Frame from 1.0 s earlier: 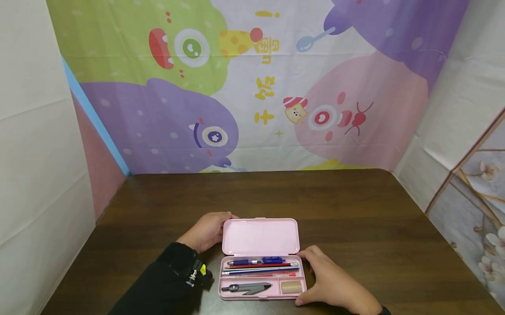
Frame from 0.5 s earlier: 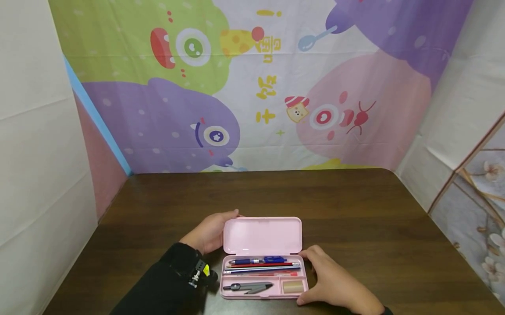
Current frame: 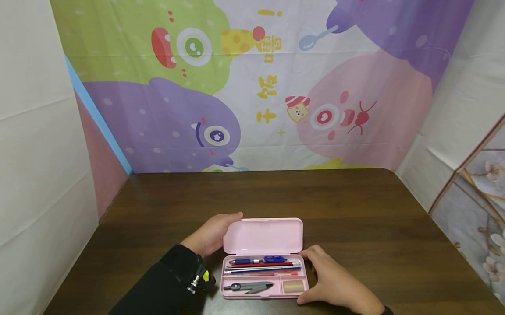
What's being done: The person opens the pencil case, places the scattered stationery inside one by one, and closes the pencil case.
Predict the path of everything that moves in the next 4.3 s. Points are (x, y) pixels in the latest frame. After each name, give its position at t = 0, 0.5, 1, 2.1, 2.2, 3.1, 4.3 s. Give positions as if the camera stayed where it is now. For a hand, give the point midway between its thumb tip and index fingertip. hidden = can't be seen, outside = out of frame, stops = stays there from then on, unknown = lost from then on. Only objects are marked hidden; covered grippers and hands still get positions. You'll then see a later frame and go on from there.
pink pencil case: (264, 260) (264, 265) (265, 274) stops
left hand: (244, 216) (245, 229) (251, 248) (254, 287) (255, 287) (235, 271) (228, 267)

